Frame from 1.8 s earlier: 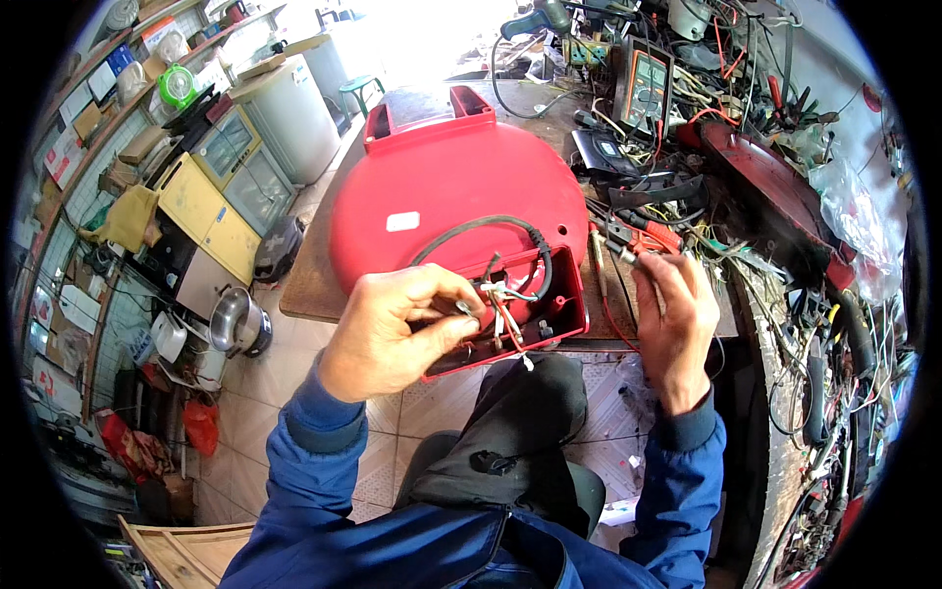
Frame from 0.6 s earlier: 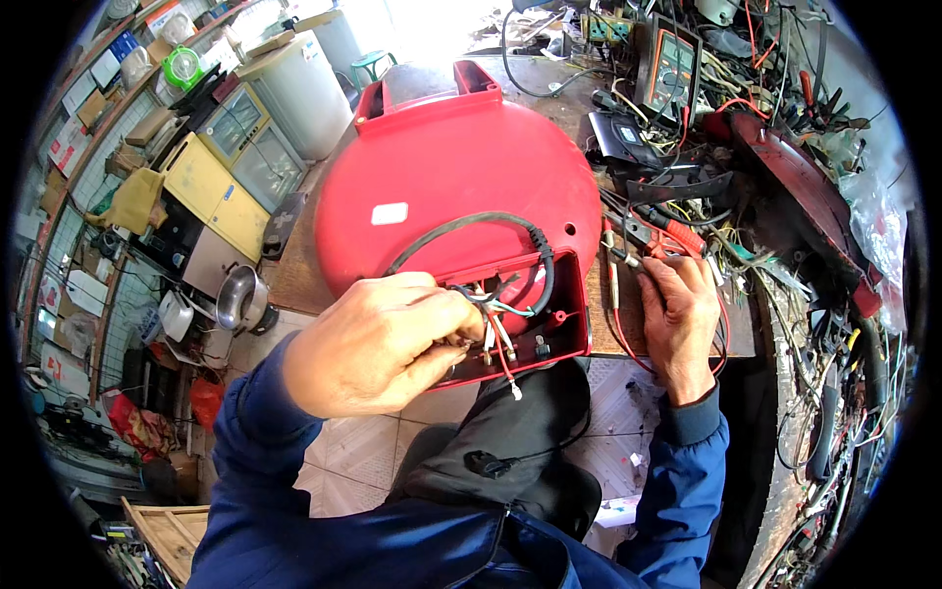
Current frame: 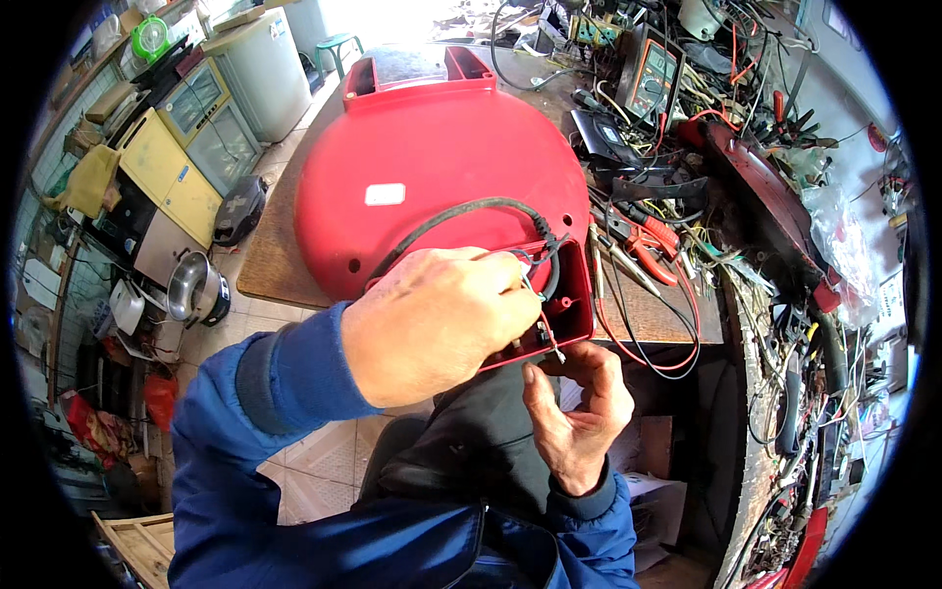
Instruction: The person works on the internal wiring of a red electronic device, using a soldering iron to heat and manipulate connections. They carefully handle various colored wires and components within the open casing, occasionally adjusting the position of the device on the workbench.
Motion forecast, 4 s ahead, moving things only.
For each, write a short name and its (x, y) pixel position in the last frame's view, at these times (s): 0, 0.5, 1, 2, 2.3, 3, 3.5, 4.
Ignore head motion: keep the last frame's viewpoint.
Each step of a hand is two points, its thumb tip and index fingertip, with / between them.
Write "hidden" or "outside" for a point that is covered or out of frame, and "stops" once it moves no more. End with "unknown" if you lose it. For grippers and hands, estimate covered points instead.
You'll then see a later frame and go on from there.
bundle of colored wires with terminals: (533, 287) (547, 299) (555, 309) (558, 311) (561, 308) (567, 306) (579, 310) (578, 311)
left hand: (502, 331)/(513, 313) (513, 326)/(517, 311) (513, 327)/(513, 312) (517, 316)/(512, 304) (518, 313)/(516, 303) (521, 314)/(516, 306) (534, 314)/(525, 306) (531, 313)/(522, 304)
right hand: (528, 366)/(563, 353) (554, 360)/(581, 343) (549, 360)/(599, 336) (567, 335)/(546, 347) (565, 337)/(548, 347) (576, 333)/(555, 348) (573, 337)/(555, 345) (554, 353)/(554, 356)

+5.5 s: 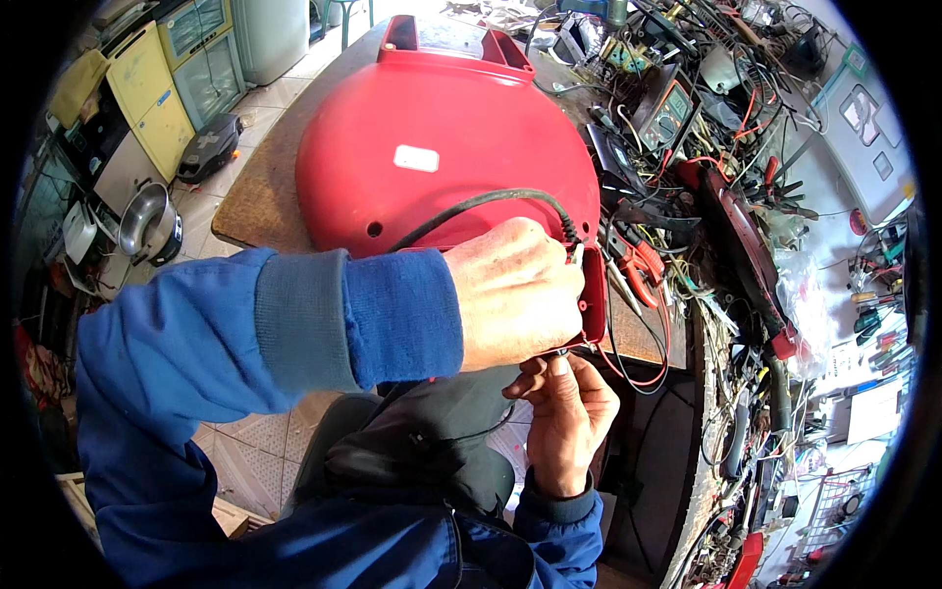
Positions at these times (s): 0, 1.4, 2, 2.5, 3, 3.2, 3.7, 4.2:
bundle of colored wires with terminals: hidden hidden (568, 314) (552, 286) (538, 286) (550, 290) stops
left hand: (536, 324)/(525, 315) (535, 325)/(527, 316) (533, 321)/(522, 310) (506, 251)/(532, 225) (566, 245)/(576, 216) (535, 258)/(562, 245) (517, 314)/(522, 302) (521, 324)/(520, 313)
right hand: (558, 361)/(543, 349) (553, 356)/(541, 354) (544, 354)/(532, 355) stops

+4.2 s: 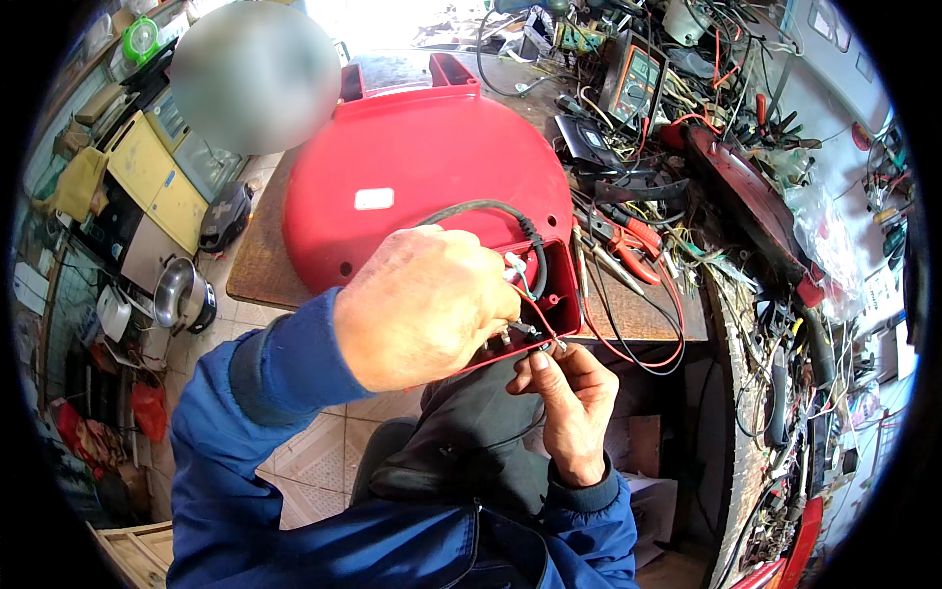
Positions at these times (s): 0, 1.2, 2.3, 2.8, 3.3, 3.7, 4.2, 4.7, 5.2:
bundle of colored wires with terminals: (524, 297) (533, 298) (536, 303) (551, 302) stops
left hand: (494, 329)/(493, 319) (508, 327)/(502, 317) (504, 322)/(505, 310) (510, 320)/(504, 308) (512, 318)/(505, 310) (512, 313)/(503, 303) (513, 313)/(504, 303) (512, 318)/(505, 309) (514, 324)/(507, 311)

